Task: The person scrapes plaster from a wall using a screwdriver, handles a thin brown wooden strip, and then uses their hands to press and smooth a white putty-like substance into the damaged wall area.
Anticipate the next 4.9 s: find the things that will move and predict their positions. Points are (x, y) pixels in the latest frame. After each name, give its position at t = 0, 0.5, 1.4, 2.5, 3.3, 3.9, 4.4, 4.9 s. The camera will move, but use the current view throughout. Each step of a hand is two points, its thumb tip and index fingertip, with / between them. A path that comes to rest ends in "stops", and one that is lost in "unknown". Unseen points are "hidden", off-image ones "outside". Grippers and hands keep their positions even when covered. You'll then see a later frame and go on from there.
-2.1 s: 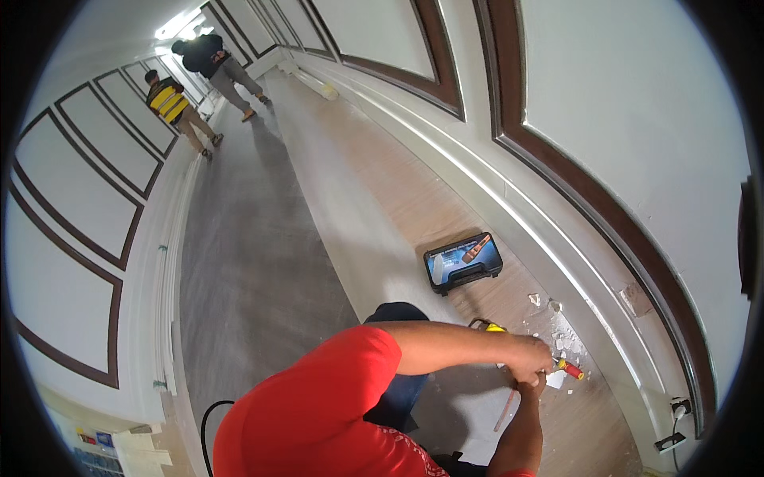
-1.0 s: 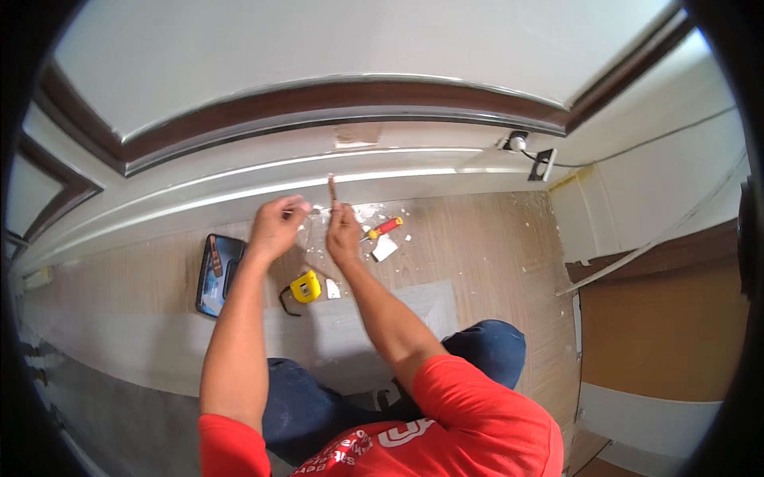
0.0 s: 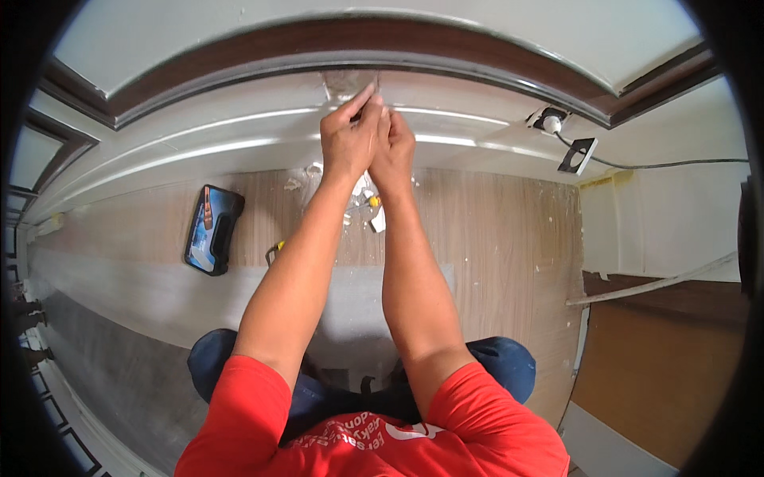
red and yellow screwdriver: (375, 202) (375, 202) (383, 201) (384, 114) (397, 78) (405, 79) (389, 80) (419, 96)
thin brown strip: (377, 95) (313, 174) (259, 256) stops
left hand: (381, 99)/(371, 89) (387, 98)/(383, 91) (288, 208)/(291, 203) (346, 101)/(368, 106) (359, 91)/(355, 88) (376, 73)/(365, 90) (373, 82)/(365, 84) (388, 88)/(374, 100)
right hand: (382, 111)/(371, 123) (385, 112)/(371, 121) (387, 203)/(389, 185) (382, 125)/(391, 103) (404, 83)/(404, 67) (398, 82)/(405, 58) (380, 56)/(390, 44) (404, 96)/(415, 82)

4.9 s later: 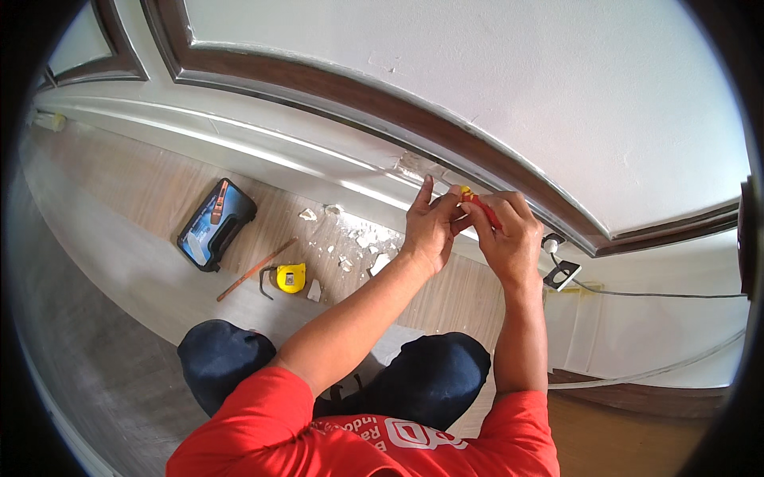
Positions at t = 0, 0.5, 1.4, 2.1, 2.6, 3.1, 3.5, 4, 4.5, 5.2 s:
red and yellow screwdriver: (474, 203) (478, 204) (471, 218) (477, 219) (471, 219) (466, 210) (464, 225) (461, 223) (459, 209) (468, 229)
left hand: (455, 188)/(428, 182) (477, 201)/(451, 191) (467, 205)/(467, 197) (468, 204)/(471, 204) (463, 209)/(468, 213) (461, 199)/(463, 198) (455, 201)/(451, 192) (450, 197)/(447, 189) (430, 182)/(422, 180) (408, 176)/(403, 178)
right hand: (471, 206)/(483, 198) (483, 209)/(492, 205) (490, 234)/(493, 226) (515, 217)/(501, 221) (471, 223)/(470, 216) (472, 214)/(468, 208) (512, 243)/(501, 231) (529, 243)/(507, 236) (451, 219)/(460, 200) (470, 238)/(477, 227)

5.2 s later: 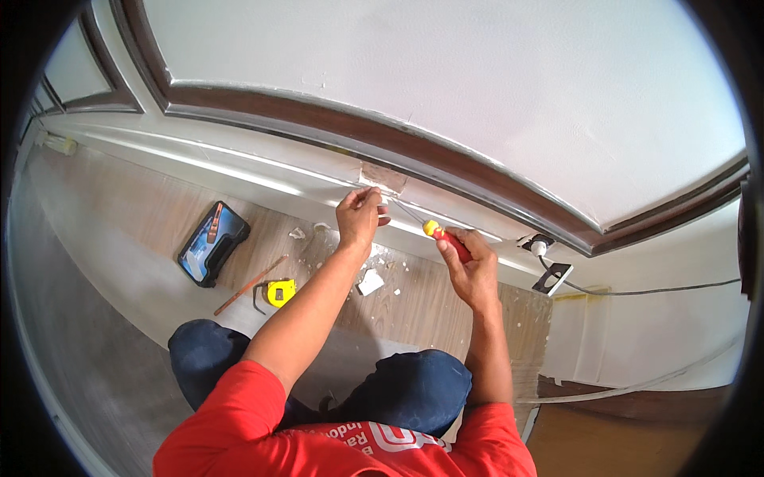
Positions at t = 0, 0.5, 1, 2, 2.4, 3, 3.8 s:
red and yellow screwdriver: (439, 235) (443, 212) (442, 211) (429, 228) (418, 217) (433, 220) (428, 198)
left hand: (379, 188)/(377, 190) (366, 187)/(347, 187) (359, 188)/(346, 183) (336, 172)/(345, 185) (339, 174)/(347, 184) (368, 192)/(362, 191) (396, 193)/(404, 194)
right hand: (441, 244)/(449, 233) (443, 217)/(449, 204) (438, 214)/(440, 203) (429, 233)/(434, 223) (422, 226)/(427, 216) (437, 228)/(442, 220) (428, 210)/(437, 191)

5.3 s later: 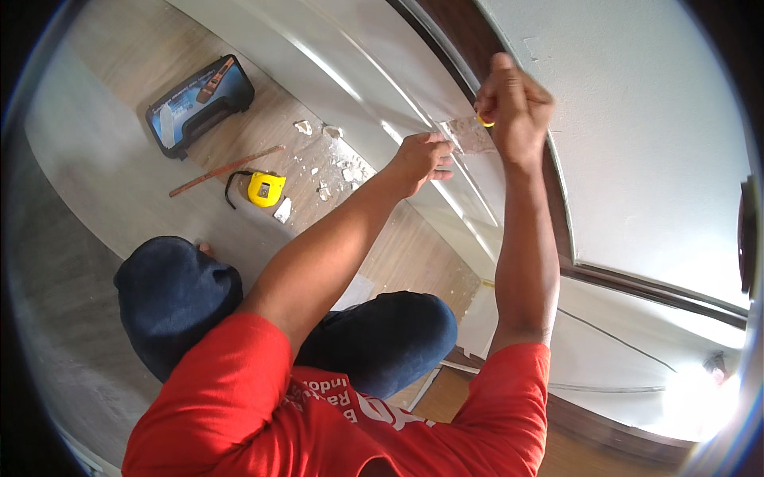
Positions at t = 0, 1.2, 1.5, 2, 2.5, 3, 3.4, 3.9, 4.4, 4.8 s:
red and yellow screwdriver: (487, 118) (486, 129) (491, 138) (491, 139) (496, 144) (496, 143) (492, 140) (489, 130) (494, 133) (495, 133)
left hand: (450, 141)/(444, 139) (433, 125)/(442, 134) (438, 126)/(442, 135) stops
right hand: (490, 59)/(480, 98) (502, 84)/(488, 117) (512, 92)/(494, 125) (521, 103)/(500, 133) (525, 106)/(501, 132) (532, 114)/(504, 139) (526, 112)/(500, 136) (531, 109)/(505, 131) (541, 111)/(508, 132) (542, 111)/(510, 132)

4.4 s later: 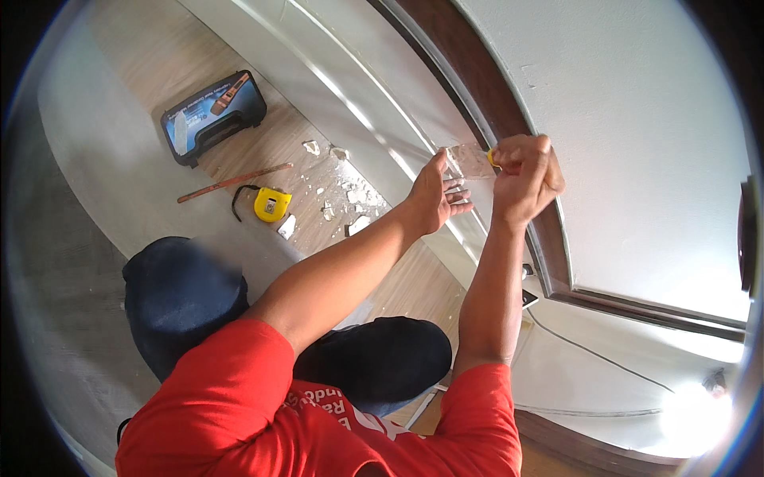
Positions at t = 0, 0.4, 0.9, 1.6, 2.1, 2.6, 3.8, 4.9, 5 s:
red and yellow screwdriver: (495, 160) (496, 160) (491, 155) (494, 157) (492, 155) (500, 160) (545, 238) (560, 240) (560, 242)
left hand: (444, 150)/(447, 165) (442, 146)/(447, 164) (441, 146)/(446, 164) (439, 146)/(445, 167) (438, 142)/(445, 164) (440, 151)/(445, 163) (461, 150)/(454, 150) (460, 145)/(459, 148) (461, 146)/(460, 149)
right hand: (541, 139)/(509, 159) (541, 139)/(511, 159) (540, 137)/(509, 155) (536, 133)/(508, 154) (543, 141)/(510, 156) (543, 144)/(509, 161) (586, 258)/(555, 261) (590, 250)/(561, 256) (590, 249)/(562, 256)

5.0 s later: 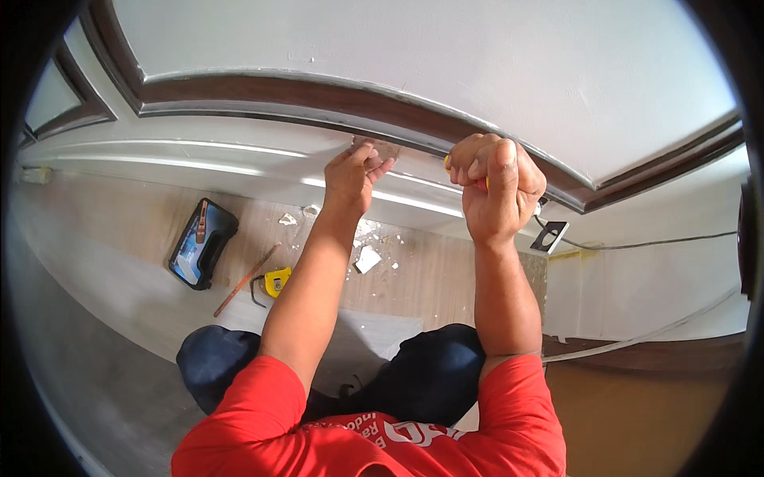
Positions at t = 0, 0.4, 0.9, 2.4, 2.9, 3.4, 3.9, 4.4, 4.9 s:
red and yellow screwdriver: (455, 167) (472, 172) (469, 170) (507, 194) (516, 200) (509, 191) stops
left hand: (366, 144)/(370, 145) (366, 142)/(366, 150) (366, 153)/(371, 159) (347, 135)/(353, 144) (363, 147)/(362, 151) (349, 139)/(353, 146) (344, 135)/(349, 136) (368, 164)/(372, 173) (353, 142)/(355, 151)
right hand: (500, 145)/(480, 179) (520, 157)/(496, 189) (519, 153)/(491, 183) (559, 181)/(524, 205) (576, 185)/(537, 210) (561, 176)/(529, 202) (568, 165)/(534, 193) stops

